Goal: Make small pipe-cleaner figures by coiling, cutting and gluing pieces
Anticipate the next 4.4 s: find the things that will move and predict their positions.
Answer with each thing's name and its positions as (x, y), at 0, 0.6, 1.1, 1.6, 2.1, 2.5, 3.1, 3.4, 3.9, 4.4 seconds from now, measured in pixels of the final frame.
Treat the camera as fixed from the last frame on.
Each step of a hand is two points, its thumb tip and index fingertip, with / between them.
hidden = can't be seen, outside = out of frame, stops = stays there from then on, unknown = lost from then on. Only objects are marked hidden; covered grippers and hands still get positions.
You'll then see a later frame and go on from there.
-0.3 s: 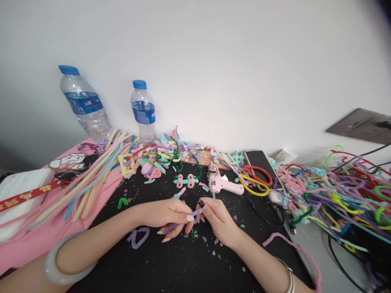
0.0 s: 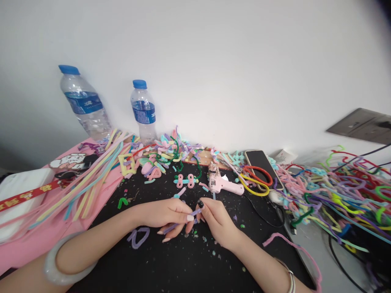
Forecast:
purple pipe cleaner: (185, 220) (184, 220) (184, 220) (184, 220) (183, 215) (183, 213) stops
left hand: (196, 217)/(187, 234) (196, 218)/(187, 234) (197, 217)/(187, 234) (198, 216)/(189, 233) (196, 210)/(188, 225) stops
right hand: (201, 203)/(202, 220) (199, 205)/(203, 219) (200, 206)/(203, 218) (201, 204)/(202, 215) (214, 192)/(209, 202) (213, 192)/(223, 207) (211, 193)/(223, 208) (212, 193)/(206, 198) (214, 191)/(223, 206) (212, 193)/(221, 208)

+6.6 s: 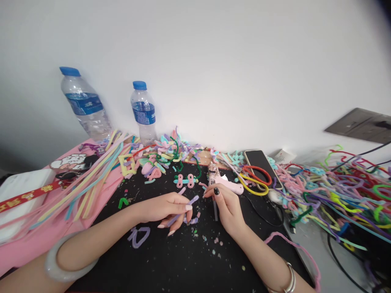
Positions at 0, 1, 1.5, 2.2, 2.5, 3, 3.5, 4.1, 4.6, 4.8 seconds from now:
purple pipe cleaner: (184, 211) (183, 213) (183, 215) (184, 218) (184, 219) (184, 219) (185, 218) (184, 215) (185, 203) (184, 202)
left hand: (194, 207)/(189, 221) (194, 211)/(191, 227) (195, 212)/(192, 229) (196, 216)/(193, 234) (197, 216)/(193, 236) (197, 216)/(193, 236) (197, 215)/(193, 234) (196, 211)/(193, 229) (194, 199)/(193, 213) (193, 197)/(191, 211)
right hand: (216, 191)/(206, 200) (208, 197)/(203, 202) (207, 198)/(203, 205) (203, 203)/(204, 213) (203, 203)/(204, 213) (202, 204)/(204, 213) (205, 201)/(207, 211) (216, 192)/(216, 198) (225, 189)/(224, 175) (222, 187)/(221, 176)

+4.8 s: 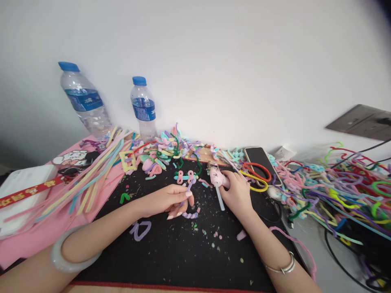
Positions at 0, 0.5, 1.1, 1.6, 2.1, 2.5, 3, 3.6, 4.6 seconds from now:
purple pipe cleaner: (185, 198) (184, 195) (184, 195) (185, 195) (181, 182) (166, 166) (172, 172) (175, 174) (176, 174)
pink hot glue gun: (219, 177) (220, 184) (219, 185) (219, 184) (226, 179) (230, 176) (224, 173) (224, 171) (224, 174)
left hand: (193, 193)/(191, 206) (192, 189)/(189, 203) (192, 188)/(190, 202) (192, 189)/(190, 203) (187, 178)/(188, 188) (174, 164)/(175, 172) (179, 169)/(180, 178) (179, 170)/(184, 175) (179, 170)/(183, 178)
right hand: (222, 183)/(221, 173) (211, 190)/(210, 186) (211, 191)/(209, 189) (210, 191)/(209, 191) (217, 184)/(216, 184) (221, 180)/(220, 176) (222, 179)/(222, 168) (233, 182)/(231, 167) (252, 178)/(251, 167)

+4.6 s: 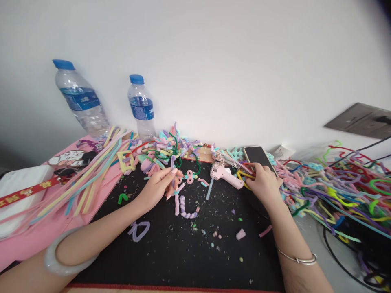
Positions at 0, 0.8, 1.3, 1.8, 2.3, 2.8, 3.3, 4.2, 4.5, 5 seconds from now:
purple pipe cleaner: (174, 173) (174, 173) (176, 176) (179, 178) (180, 180) (183, 185) (184, 189) (185, 196) stops
scissors with red and yellow handles: (246, 170) (239, 160) (228, 170) (213, 183) (208, 192) (206, 195) (205, 196) (203, 202) (204, 205) (200, 208)
left hand: (178, 169)/(182, 178) (178, 170)/(182, 177) (181, 172)/(185, 181) (184, 177)/(189, 184) (184, 179)/(184, 189) (187, 184)/(185, 195) (190, 187)/(188, 197) (192, 195)/(192, 204) (190, 196)/(193, 211) (186, 194)/(193, 213)

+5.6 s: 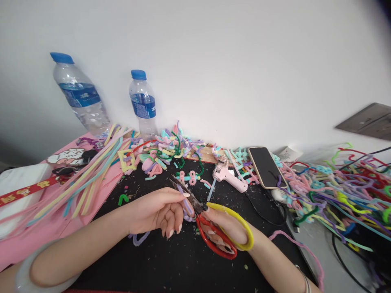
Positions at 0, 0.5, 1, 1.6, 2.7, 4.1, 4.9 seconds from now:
purple pipe cleaner: (186, 201) (175, 208) (173, 209) (163, 176) hidden hidden hidden
scissors with red and yellow handles: (203, 212) (195, 221) (197, 218) (213, 209) (212, 210) (248, 169) (250, 173)
small purple pipe-cleaner coil: hidden hidden hidden (178, 194) (177, 192) (174, 185) (174, 187)
left hand: (188, 195)/(188, 218) (178, 202)/(178, 220) (176, 207)/(172, 226) (168, 178)/(155, 192) (178, 191)/(180, 184) (176, 185)/(177, 183) (175, 186)/(176, 179)
right hand: (203, 204)/(213, 234) (193, 212)/(203, 245) (194, 208)/(205, 239) (212, 203)/(221, 231) (213, 204)/(220, 230) (256, 175)/(256, 163) (230, 186)/(232, 172)

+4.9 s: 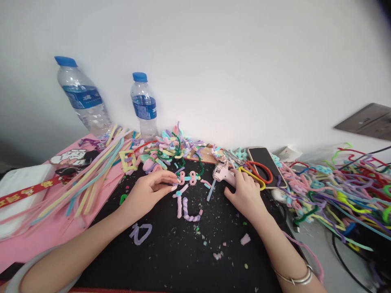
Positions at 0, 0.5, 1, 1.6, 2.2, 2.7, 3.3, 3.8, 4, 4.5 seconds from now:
pink hot glue gun: (225, 175) (227, 173) (223, 179) (208, 191) (205, 190) (205, 190) (205, 191) (218, 184) (223, 177) (220, 178)
right hand: (230, 186)/(232, 172) (232, 184)/(232, 170) (222, 190)/(222, 191) (209, 200)/(209, 203) (207, 199)/(214, 206) (206, 199)/(218, 206) (206, 199)/(213, 207) (217, 191)/(219, 196) (228, 186)/(226, 178) (227, 183)/(227, 169)

